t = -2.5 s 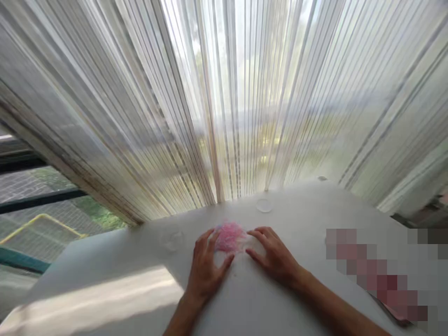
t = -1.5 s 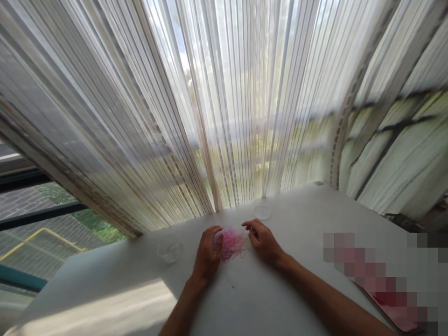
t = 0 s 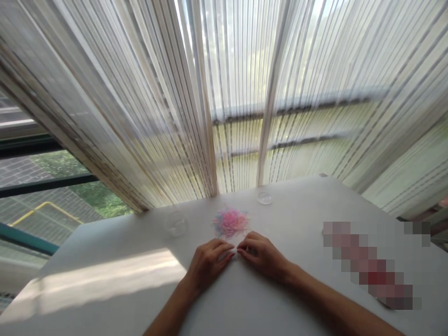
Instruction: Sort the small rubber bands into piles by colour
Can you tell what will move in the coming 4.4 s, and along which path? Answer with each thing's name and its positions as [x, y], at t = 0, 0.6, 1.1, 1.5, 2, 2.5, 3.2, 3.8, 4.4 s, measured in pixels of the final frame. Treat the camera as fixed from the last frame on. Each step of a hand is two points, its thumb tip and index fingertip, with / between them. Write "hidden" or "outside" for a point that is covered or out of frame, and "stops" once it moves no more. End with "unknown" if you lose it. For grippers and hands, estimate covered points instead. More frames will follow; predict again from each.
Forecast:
small yellow rubber band: [236, 249] [195, 257] hidden hidden hidden hidden hidden hidden hidden
small yellow rubber band: hidden hidden hidden hidden hidden hidden [251, 215] [220, 262] [204, 264]
left hand: [231, 254]/[235, 250] [193, 259]/[195, 259] [194, 265]/[197, 264] [193, 264]/[197, 260] [195, 268]/[193, 271] [196, 269]/[198, 264] [197, 262]/[197, 263] [199, 262]/[201, 256] [199, 267]/[202, 265]
right hand: [240, 250]/[237, 252] [255, 224]/[254, 228] [253, 219]/[251, 219] [253, 218]/[251, 220] [253, 218]/[252, 219] [254, 217]/[252, 218] [254, 216]/[252, 217] [224, 263]/[222, 265] [225, 265]/[221, 266]

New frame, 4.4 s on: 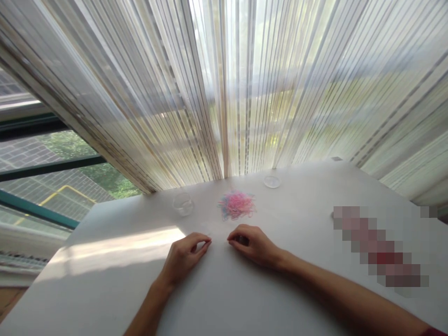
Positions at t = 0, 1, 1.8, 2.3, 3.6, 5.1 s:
small yellow rubber band: hidden [228, 239] [225, 245] [206, 239] hidden hidden
small yellow rubber band: hidden hidden hidden hidden [255, 198] [207, 243]
left hand: [207, 243]/[210, 242] [218, 250]/[218, 242] [218, 248]/[221, 248] [201, 243]/[203, 243] [199, 240]/[202, 235] [204, 246]/[205, 247]
right hand: [232, 243]/[228, 244] [231, 241]/[230, 242] [230, 244]/[229, 244] [232, 241]/[230, 242] [259, 196]/[257, 199] [232, 242]/[231, 244]

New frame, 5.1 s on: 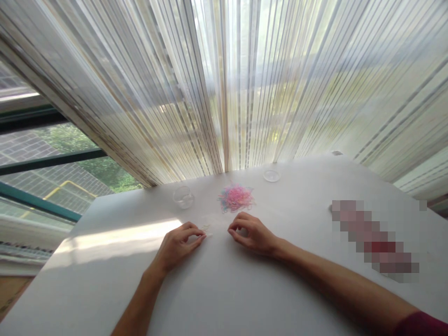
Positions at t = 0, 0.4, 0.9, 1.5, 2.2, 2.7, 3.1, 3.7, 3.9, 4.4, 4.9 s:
small yellow rubber band: hidden hidden hidden hidden hidden hidden [255, 202] [229, 239] [227, 240] [225, 242] [206, 229]
left hand: [204, 237]/[205, 238] [200, 235]/[201, 236] [197, 233]/[198, 229] [199, 237]/[202, 234] [200, 230]/[201, 228] [200, 230]/[201, 230] [200, 230]/[203, 231] [221, 243]/[222, 236] [222, 244]/[224, 241] [220, 242]/[222, 241] [203, 233]/[204, 230]
right hand: [231, 233]/[230, 235] [258, 192]/[257, 195] [257, 198]/[258, 201] [259, 202]/[259, 203] [257, 204]/[258, 204] [256, 202]/[258, 203] [258, 198]/[259, 201] [233, 240]/[231, 241] [233, 242]/[231, 243] [230, 242]/[228, 242] [231, 233]/[228, 234]

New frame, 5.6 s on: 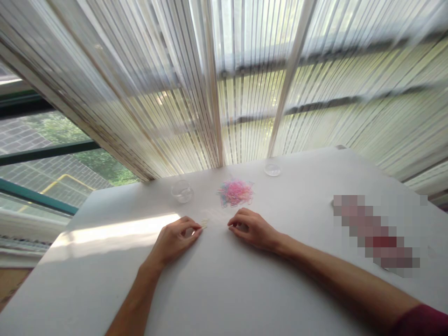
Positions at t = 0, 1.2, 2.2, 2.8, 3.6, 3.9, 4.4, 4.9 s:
small yellow rubber band: hidden [225, 236] [204, 228] hidden hidden hidden hidden hidden
left hand: [200, 231]/[201, 231] [220, 239]/[223, 237] [201, 230]/[201, 229] [201, 230]/[201, 225] [202, 229]/[204, 227] [201, 225]/[202, 225] [204, 228]/[206, 228] [205, 228]/[207, 229]
right hand: [232, 229]/[229, 229] [230, 236]/[227, 237] [231, 236]/[228, 237] [232, 236]/[229, 237] [232, 231]/[229, 233] [253, 195]/[250, 196] [257, 192]/[256, 194] [259, 188]/[257, 191]

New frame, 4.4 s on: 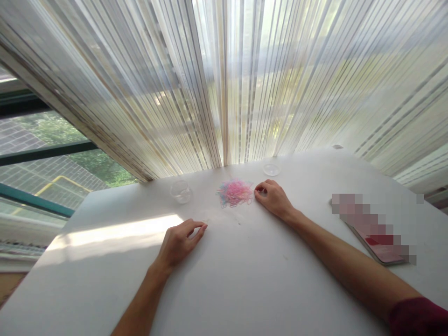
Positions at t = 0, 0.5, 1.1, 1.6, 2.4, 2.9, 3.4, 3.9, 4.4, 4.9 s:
small yellow rubber band: [254, 191] [255, 188] [231, 222] [227, 233] [203, 222] hidden hidden hidden hidden hidden
left hand: [203, 228]/[205, 228] [204, 228]/[206, 228] [213, 234]/[215, 222] [218, 238]/[220, 233] [199, 222]/[200, 219] [198, 222]/[199, 220] [201, 224]/[202, 223] stops
right hand: [256, 192]/[255, 193] [258, 188]/[256, 190] [235, 223]/[234, 225] [232, 234]/[230, 234] [246, 201]/[245, 203] [258, 188]/[257, 190] [255, 188]/[252, 188] [250, 186]/[249, 188] [250, 185]/[251, 187] [249, 187]/[246, 188]

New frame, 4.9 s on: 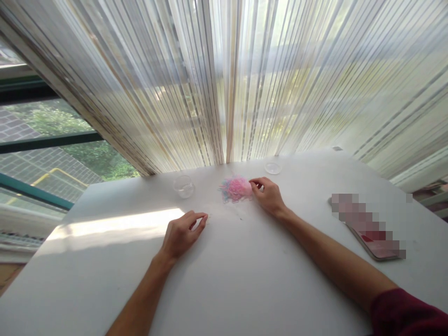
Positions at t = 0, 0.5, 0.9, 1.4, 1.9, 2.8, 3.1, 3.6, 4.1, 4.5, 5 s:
small yellow rubber band: hidden [245, 195] [245, 195] [224, 220] [223, 222] [205, 216] [206, 216] hidden hidden hidden hidden
left hand: [205, 218]/[207, 218] [205, 218]/[206, 218] [205, 218]/[206, 218] [216, 227]/[218, 218] [215, 226]/[219, 222] [202, 213]/[201, 213] [201, 214]/[201, 213] [205, 225]/[206, 217] [205, 226]/[207, 217] [208, 222]/[208, 219] [208, 222]/[207, 218]
right hand: [251, 183]/[248, 184] [249, 198]/[247, 198] [248, 197]/[245, 200] [228, 220]/[227, 223] [227, 223]/[227, 225] [231, 215]/[229, 218] [231, 216]/[229, 218] [232, 213]/[230, 217] [251, 187]/[250, 190] stops

